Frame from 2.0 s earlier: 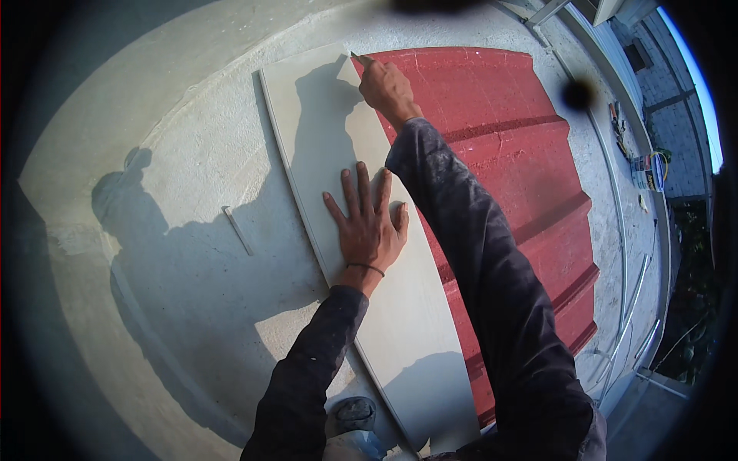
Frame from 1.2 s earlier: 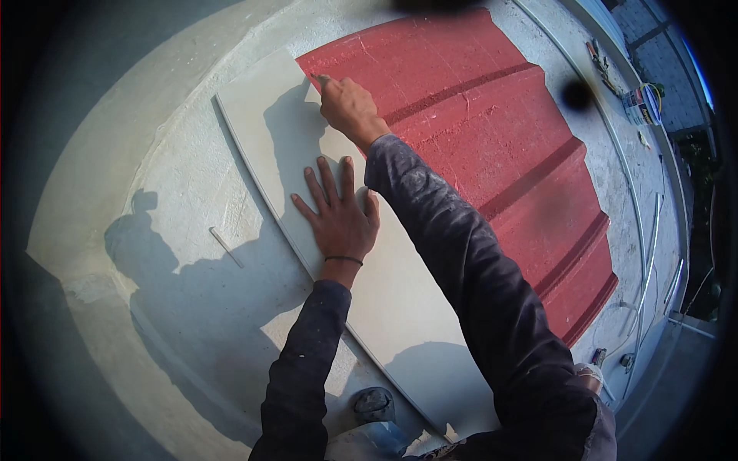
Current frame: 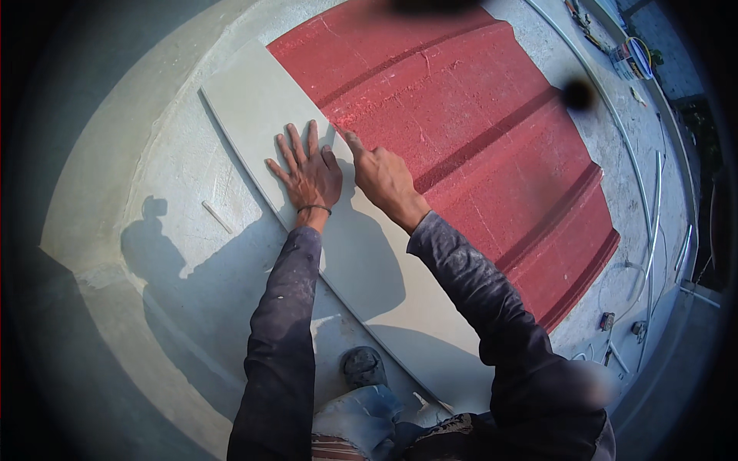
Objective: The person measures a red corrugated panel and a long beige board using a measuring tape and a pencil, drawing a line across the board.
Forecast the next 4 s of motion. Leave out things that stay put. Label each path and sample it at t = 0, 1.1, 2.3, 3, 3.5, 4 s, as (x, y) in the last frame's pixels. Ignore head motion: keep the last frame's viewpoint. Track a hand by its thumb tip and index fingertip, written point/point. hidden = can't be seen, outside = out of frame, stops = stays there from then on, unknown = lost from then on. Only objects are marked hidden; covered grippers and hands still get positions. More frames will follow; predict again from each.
thin brown pencil-like marking tool: (344, 135) (416, 225) (458, 276) (479, 314) (490, 328) (490, 331)
right hand: (363, 163)/(357, 135) (419, 245)/(414, 211) (454, 297)/(454, 272) (465, 316)/(462, 292) (475, 352)/(479, 321) (478, 355)/(482, 325)

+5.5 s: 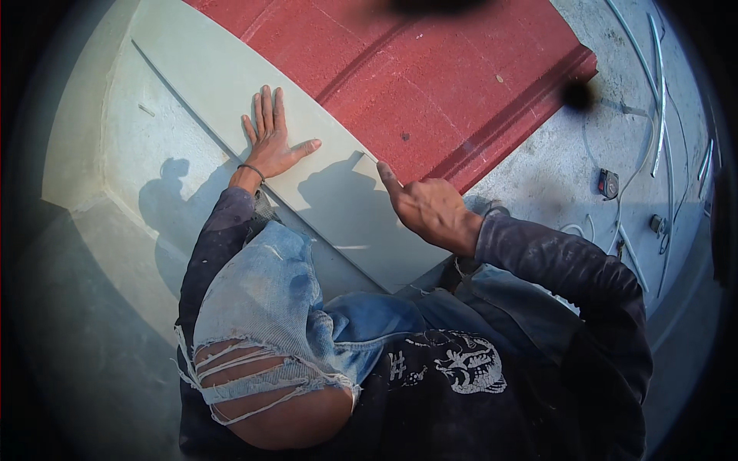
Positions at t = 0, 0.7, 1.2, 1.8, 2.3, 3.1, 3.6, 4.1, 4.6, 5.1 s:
long beige board: (288, 156) (288, 156) (288, 156) (288, 156) (288, 156) (283, 115) (298, 99) (256, 180) (255, 255) (231, 320)
thin brown pencil-like marking tool: (378, 163) (423, 211) (435, 222) (487, 197) (605, 132) stops
right hand: (415, 205)/(393, 164) (447, 249)/(431, 208) (466, 261)/(452, 224) (507, 219)/(501, 195) (546, 132)/(548, 135) (456, 199)/(463, 211) (498, 141)/(499, 165) (449, 176)/(468, 190) (356, 263)/(387, 270) (334, 383)/(346, 356)

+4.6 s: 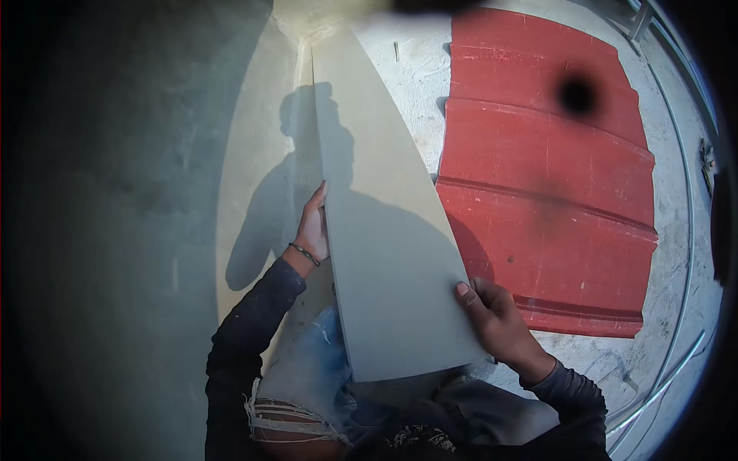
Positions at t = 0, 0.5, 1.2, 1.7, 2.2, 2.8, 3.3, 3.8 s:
long beige board: (381, 207) (325, 214) (335, 197) (369, 108) stops
left hand: (326, 179)/(353, 185) (260, 272)/(276, 272) (316, 286)/(312, 296) (345, 224)/(335, 211) unknown
right hand: (463, 277)/(458, 302) (333, 329)/(343, 327) (468, 298)/(462, 305) (548, 264)/(539, 267) (586, 318)/(580, 327) (539, 395)/(541, 386) (513, 357)/(532, 351) (548, 360)/(547, 359)

